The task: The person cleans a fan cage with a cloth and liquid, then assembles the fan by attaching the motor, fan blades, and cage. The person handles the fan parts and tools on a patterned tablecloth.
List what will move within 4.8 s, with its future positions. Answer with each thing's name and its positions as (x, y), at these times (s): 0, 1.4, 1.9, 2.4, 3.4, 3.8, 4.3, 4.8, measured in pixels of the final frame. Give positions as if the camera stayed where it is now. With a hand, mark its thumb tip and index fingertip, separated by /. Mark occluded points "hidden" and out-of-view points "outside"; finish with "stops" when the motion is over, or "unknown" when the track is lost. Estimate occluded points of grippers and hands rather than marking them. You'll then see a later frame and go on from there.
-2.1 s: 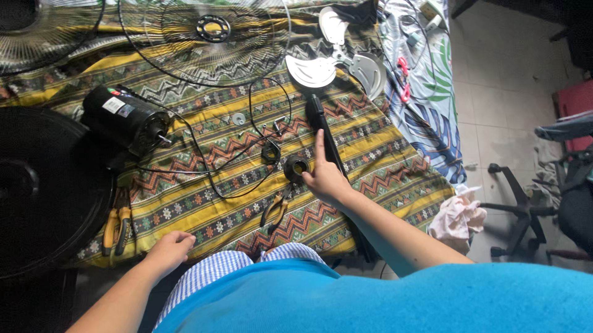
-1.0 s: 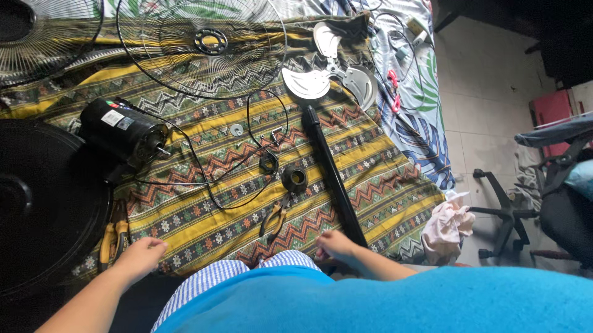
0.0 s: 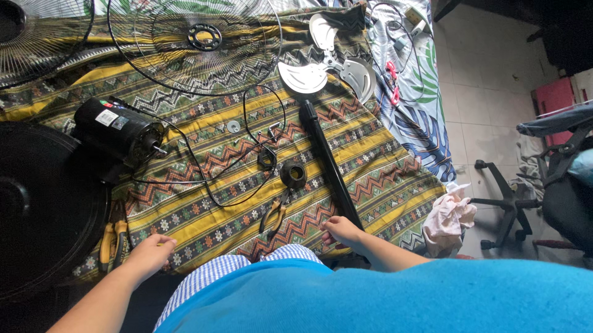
black fan motor: (118, 132) hidden (183, 126) (202, 157) (202, 176) (203, 176) (204, 178) (200, 178)
right hand: (324, 223)/(322, 230) (313, 222)/(312, 228) (312, 221)/(311, 227) (300, 212)/(297, 215) (311, 176)/(308, 174) (291, 194)/(289, 197) (312, 215)/(312, 219) (304, 201)/(304, 204)

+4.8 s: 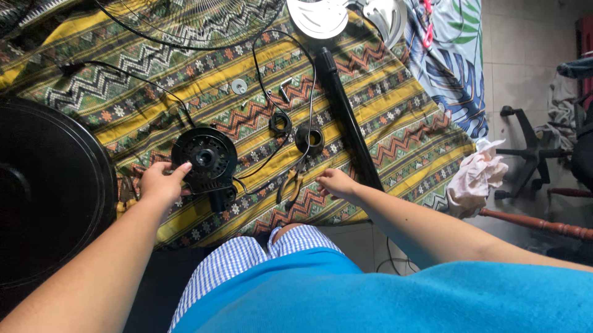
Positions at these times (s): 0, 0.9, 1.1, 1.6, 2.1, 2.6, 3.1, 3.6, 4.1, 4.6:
black plastic lock ring: (280, 123) (280, 123) (280, 123) (280, 123) (280, 123) (280, 123) (280, 123) (265, 118) (292, 149) (332, 140)
left hand: (190, 166)/(177, 167) (194, 163)/(179, 168) (195, 160)/(179, 166) (197, 161)/(178, 165) (192, 165)/(176, 163) (191, 165)/(176, 159) (187, 169)/(180, 160) (183, 171)/(181, 158) (187, 170)/(185, 160) (189, 168)/(188, 159)
right hand: (318, 179)/(317, 181) (308, 148)/(312, 142) (299, 145)/(300, 137) (316, 178)/(314, 178) (328, 185)/(326, 186) (312, 172)/(311, 172) (310, 159)/(309, 154) (292, 145)/(288, 135) (304, 143)/(308, 134) (349, 130)/(341, 128)

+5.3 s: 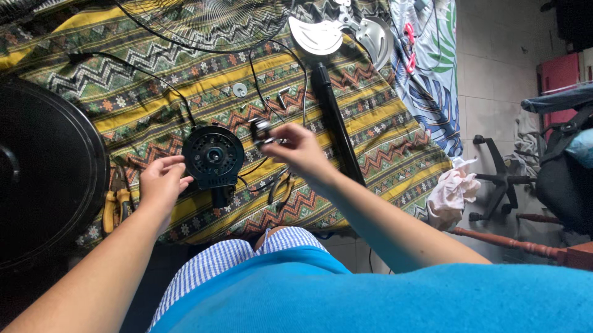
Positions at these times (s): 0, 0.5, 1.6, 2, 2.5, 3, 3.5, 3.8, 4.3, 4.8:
black fan motor: (213, 159) (221, 147) (223, 147) (218, 148) (219, 147) (225, 149) stops
black plastic lock ring: (260, 130) (223, 143) (230, 139) (227, 142) (228, 142) (233, 148) (235, 143) (234, 143) stops
left hand: (183, 164)/(183, 157) (207, 149)/(199, 135) (217, 147)/(213, 135) (218, 149)/(209, 145) (218, 147)/(209, 147) (222, 145)/(213, 148) (219, 144)/(215, 146) (223, 147)/(215, 144) (205, 134)/(210, 144) (208, 134)/(210, 145)
right hand: (267, 148)/(272, 138) (236, 158)/(245, 138) (231, 159)/(232, 127) (226, 160)/(229, 128) (226, 160)/(231, 130) (233, 170)/(239, 127) (224, 160)/(256, 147) (239, 163)/(232, 127) (237, 168)/(236, 128) (240, 168)/(251, 147)

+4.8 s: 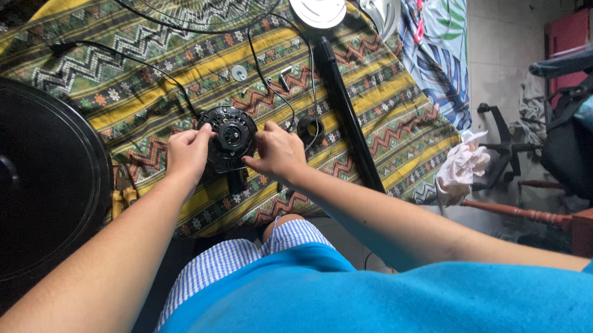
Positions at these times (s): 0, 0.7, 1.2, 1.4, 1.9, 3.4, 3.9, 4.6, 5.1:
left hand: (208, 127)/(211, 138) (220, 139)/(212, 139) (208, 135)/(198, 134) (200, 131)/(199, 132) (202, 128)/(199, 129) (204, 131)/(204, 131) (205, 141)/(202, 128) (209, 154)/(204, 135) (199, 151)/(195, 134)
right hand: (246, 162)/(255, 139) (245, 165)/(249, 132) (248, 158)/(242, 124) (248, 157)/(241, 117) (246, 160)/(244, 128) (222, 150)/(245, 122) (233, 157)/(232, 115) (224, 121)/(241, 147) (237, 159)/(226, 118)

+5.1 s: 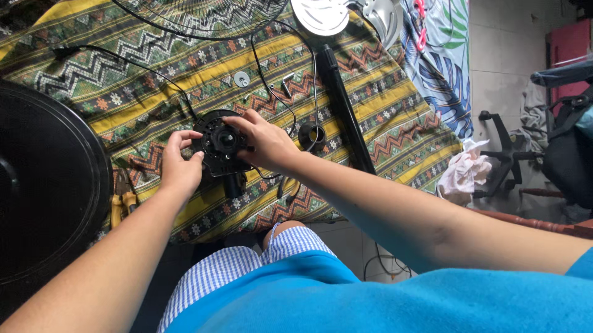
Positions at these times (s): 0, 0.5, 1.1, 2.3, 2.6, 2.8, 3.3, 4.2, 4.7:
left hand: (202, 155)/(198, 138) (201, 155)/(198, 137) (196, 157)/(193, 139) (207, 153)/(202, 136) (212, 150)/(205, 132) (211, 152)/(204, 134) (204, 162)/(196, 144) (208, 161)/(199, 140) (215, 162)/(207, 140)
right hand: (238, 162)/(228, 123) (237, 159)/(224, 123) (236, 159)/(233, 128) (305, 96)/(306, 107) (313, 65)/(317, 60) (265, 129)/(243, 102) (249, 159)/(213, 141) (214, 149)/(246, 138) (225, 130)/(249, 151)

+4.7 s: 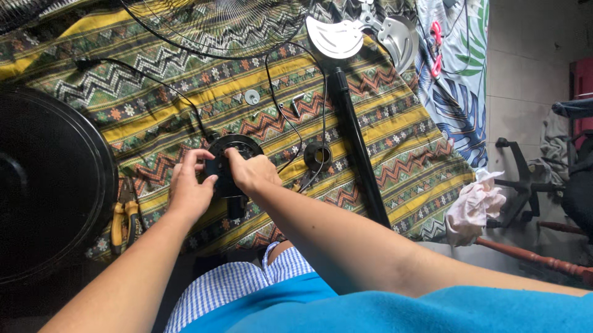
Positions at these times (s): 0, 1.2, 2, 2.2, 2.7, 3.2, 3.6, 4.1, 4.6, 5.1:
black fan motor: (232, 166) (229, 162) (227, 171) (223, 155) (231, 149) (212, 163) (213, 148) (217, 157) stops
black plastic lock ring: (233, 162) (236, 159) (226, 152) stops
silver three-blade fan propeller: (365, 28) (365, 28) (361, 33) (362, 33) (359, 32) (315, 55) (364, 110) (362, 110) (352, 121) (412, 160)
left hand: (215, 181)/(209, 159) (209, 169)/(207, 148) (201, 172)/(201, 197) (199, 160)/(213, 176) (207, 155)/(226, 175) (188, 168)/(203, 185) (187, 153)/(202, 174) (193, 163)/(203, 178) (205, 172)/(211, 181) (205, 175)/(210, 183)
right hand: (227, 151)/(251, 172) (246, 142)/(243, 179) (353, 39)/(349, 48) (351, 35)/(351, 46) (361, 30)/(353, 29) (369, 115)/(359, 112) (393, 166)/(385, 158) (391, 172)/(385, 164) (380, 176)/(374, 168) (400, 181)/(395, 176)

